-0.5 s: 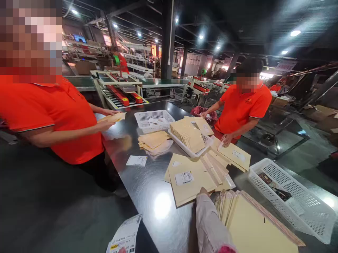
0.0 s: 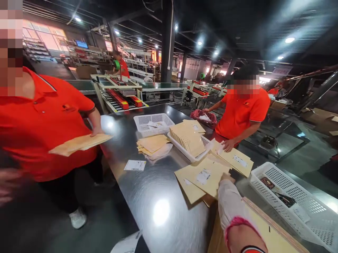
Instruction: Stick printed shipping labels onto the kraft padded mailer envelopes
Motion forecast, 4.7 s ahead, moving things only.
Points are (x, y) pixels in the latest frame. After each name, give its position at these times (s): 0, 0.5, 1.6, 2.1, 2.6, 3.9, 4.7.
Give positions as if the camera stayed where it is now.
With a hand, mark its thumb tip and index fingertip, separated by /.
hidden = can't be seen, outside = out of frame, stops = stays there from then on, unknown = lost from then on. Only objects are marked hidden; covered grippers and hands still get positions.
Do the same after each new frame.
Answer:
kraft padded envelope: (267, 232) (267, 232) outside (254, 225) (209, 175) (209, 175) hidden
kraft padded envelope: hidden hidden hidden outside outside outside (215, 178)

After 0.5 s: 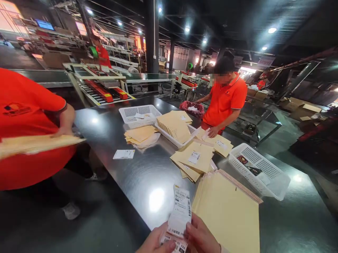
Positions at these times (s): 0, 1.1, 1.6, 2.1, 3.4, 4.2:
strip of white shipping labels: (178, 218) outside outside (181, 223) outside (184, 245)
kraft padded envelope: (230, 214) (224, 214) (226, 188) (193, 155) (193, 155) hidden
kraft padded envelope: hidden hidden (230, 240) (230, 240) (223, 219) (196, 156)
left hand: (176, 242)/(184, 229) outside unknown
right hand: (184, 231)/(174, 222) (236, 206)/(248, 198) (245, 186)/(252, 185) (209, 243)/(189, 194) (236, 211)/(250, 205) (206, 165)/(209, 168)

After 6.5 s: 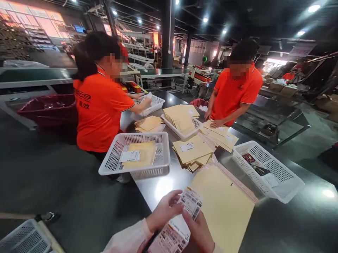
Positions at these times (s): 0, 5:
strip of white shipping labels: (181, 221) (175, 201)
left hand: (186, 208)/(187, 198) (176, 249)/(181, 220)

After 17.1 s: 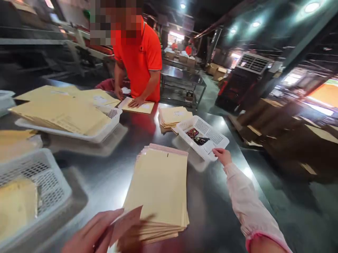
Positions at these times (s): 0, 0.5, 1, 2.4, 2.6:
white printed label slip: (126, 223) hidden hidden (206, 185) (206, 185)
right hand: (212, 150)/(212, 151) (200, 143)/(200, 143) unknown

